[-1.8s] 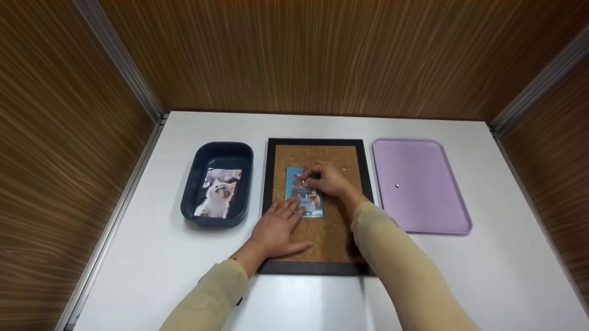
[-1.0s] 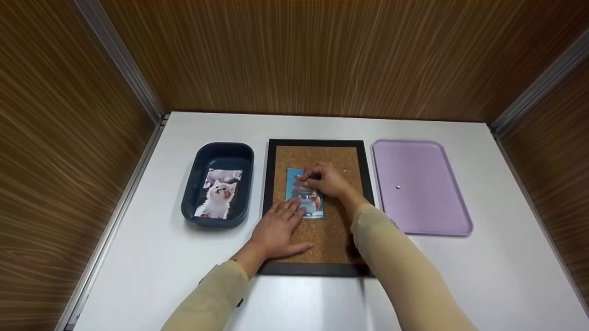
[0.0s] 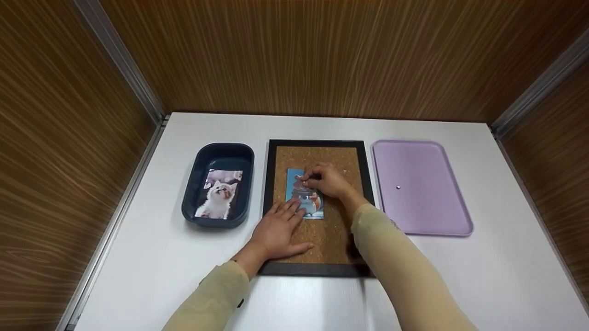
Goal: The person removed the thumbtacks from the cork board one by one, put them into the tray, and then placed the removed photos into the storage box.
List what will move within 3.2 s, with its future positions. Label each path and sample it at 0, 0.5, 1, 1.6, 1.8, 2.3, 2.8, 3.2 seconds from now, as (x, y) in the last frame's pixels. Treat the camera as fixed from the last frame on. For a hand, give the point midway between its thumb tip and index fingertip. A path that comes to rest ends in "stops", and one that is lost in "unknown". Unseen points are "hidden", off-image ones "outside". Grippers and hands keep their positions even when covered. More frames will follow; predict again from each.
small metal thumbtack: (305, 182) (304, 182) (305, 182) (304, 182) (303, 181) (305, 179) (312, 170) (328, 165)
right hand: (309, 180) (310, 180) (310, 180) (310, 181) (310, 180) (312, 176) (319, 167) (333, 162)

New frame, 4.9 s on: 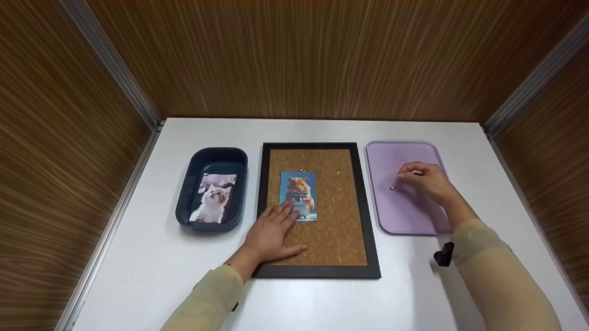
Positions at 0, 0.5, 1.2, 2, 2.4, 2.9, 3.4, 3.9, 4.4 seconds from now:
small metal thumbtack: (399, 175) (405, 181) (402, 189) stops
right hand: (404, 173) (410, 179) (408, 185) (407, 185) (407, 183) (408, 178) (401, 169) (367, 162) (340, 161)

